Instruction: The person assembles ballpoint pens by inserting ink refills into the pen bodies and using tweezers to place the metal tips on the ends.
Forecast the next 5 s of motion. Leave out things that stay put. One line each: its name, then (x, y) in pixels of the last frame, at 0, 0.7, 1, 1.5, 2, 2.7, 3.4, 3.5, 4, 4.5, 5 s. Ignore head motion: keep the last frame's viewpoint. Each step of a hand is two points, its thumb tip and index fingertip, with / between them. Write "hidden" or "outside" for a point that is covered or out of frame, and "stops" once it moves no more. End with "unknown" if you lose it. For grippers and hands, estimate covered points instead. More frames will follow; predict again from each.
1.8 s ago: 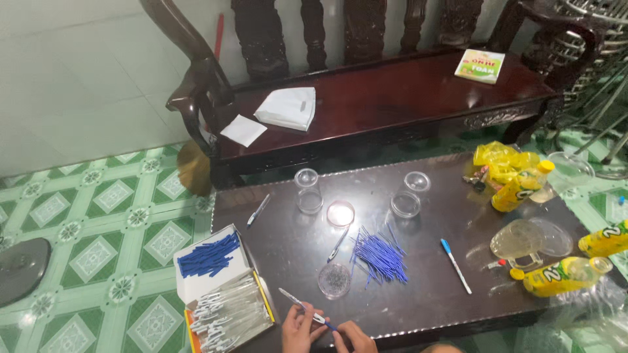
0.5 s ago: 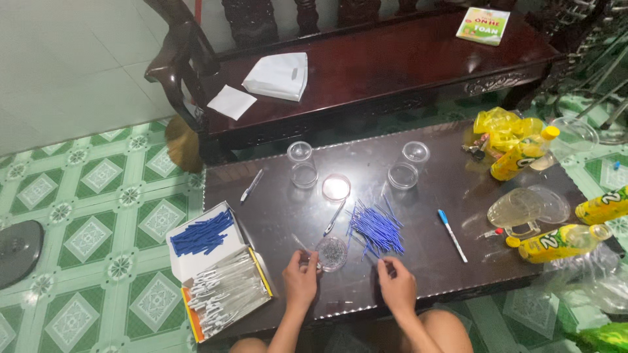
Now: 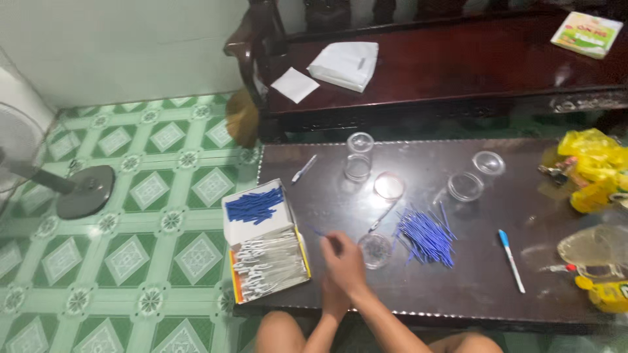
clear pen body with white clip: (357, 257) (362, 275) (380, 276) (364, 224) (371, 239) (252, 252) hidden hidden hidden hidden hidden
thin blue ink refill: hidden hidden hidden (387, 280) (394, 267) (371, 298) (367, 304) (366, 306) hidden hidden hidden
left hand: (352, 267)/(351, 269) (366, 268)/(366, 272) (385, 268)/(384, 275) (372, 229)/(372, 231) (380, 246)/(379, 249) (258, 260)/(261, 249) (248, 276)/(245, 270) (249, 274)/(248, 269) (238, 271)/(232, 269) (236, 269)/(227, 267) (373, 322)/(367, 318)
right hand: (324, 240)/(323, 240) (381, 298)/(375, 291) (392, 291)/(388, 289) (396, 292)/(389, 293) (396, 278)/(398, 294) (380, 317)/(373, 318) (375, 320)/(370, 323) (374, 321)/(369, 323) (313, 277)/(309, 273) (430, 261)/(430, 262) (432, 266)/(433, 277)

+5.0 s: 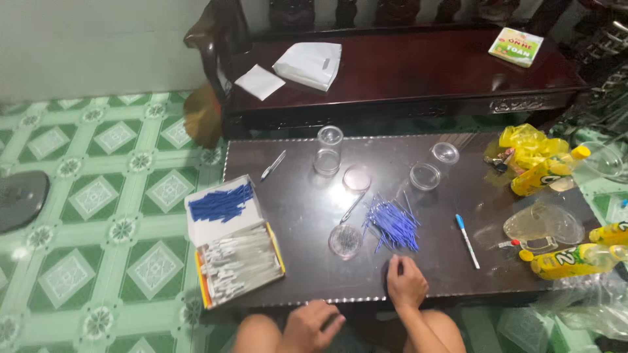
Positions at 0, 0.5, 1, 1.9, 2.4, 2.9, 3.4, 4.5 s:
clear pen body with white clip: (351, 208) (355, 204) (341, 219) (322, 220) (334, 223) (334, 222) (322, 219) (332, 217)
thin blue ink refill: hidden hidden hidden hidden hidden (358, 245) (353, 243) (397, 233)
left hand: (343, 317)/(337, 313) (352, 217)/(341, 213) (349, 228)/(345, 220) (331, 224)/(330, 225) (344, 229)/(342, 227) (344, 229)/(342, 227) (331, 224)/(329, 223) (341, 225)/(337, 223)
right hand: (396, 258)/(397, 269) (395, 261)/(398, 273) (363, 241)/(351, 236) (354, 248)/(350, 248) (356, 249)/(355, 245) (367, 250)/(363, 253) (365, 251)/(362, 252) (399, 231)/(404, 225)

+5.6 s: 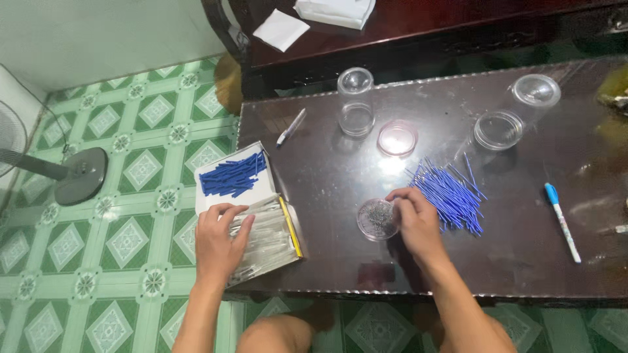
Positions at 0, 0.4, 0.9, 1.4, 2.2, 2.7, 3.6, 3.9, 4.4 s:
clear pen body with white clip: (291, 126) (291, 126) (291, 126) (298, 125) (353, 205) (336, 191) (330, 188) (366, 207) (299, 191)
thin blue ink refill: hidden hidden hidden hidden hidden hidden (411, 227) (464, 205) hidden
dark blue pen plunger: (278, 146) (278, 146) (278, 146) hidden hidden (381, 229) hidden hidden hidden
left hand: (252, 218)/(248, 211) (361, 234)/(356, 218) (234, 199)/(235, 197) (287, 138)/(288, 138) (367, 219)/(373, 220) (350, 195)/(352, 201) (350, 194)/(351, 194) (376, 208)/(371, 210) (288, 202)/(291, 187)
right hand: (398, 203)/(386, 201) (355, 221)/(355, 218) (367, 202)/(357, 208) (382, 204)/(379, 211) (379, 233)/(375, 248) (389, 236)/(391, 245) (423, 227)/(417, 229) (464, 206)/(467, 205) (472, 206)/(461, 207)

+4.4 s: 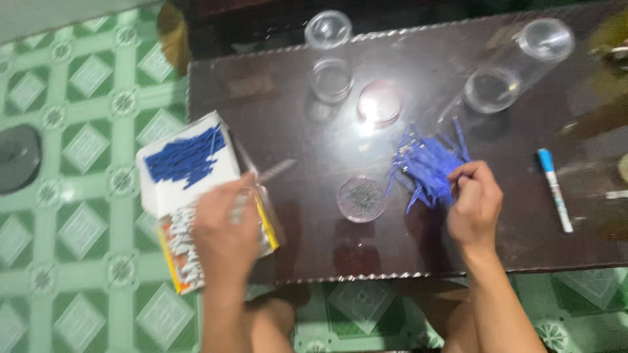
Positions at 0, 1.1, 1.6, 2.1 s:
dark blue pen plunger: hidden (307, 235) (204, 219) hidden
left hand: (252, 193)/(253, 175) (299, 250)/(306, 240) (231, 215)/(232, 205) (190, 192)/(188, 175)
right hand: (463, 179)/(450, 181) (317, 237)/(311, 234) (323, 218)/(316, 210) (363, 200)/(356, 201)

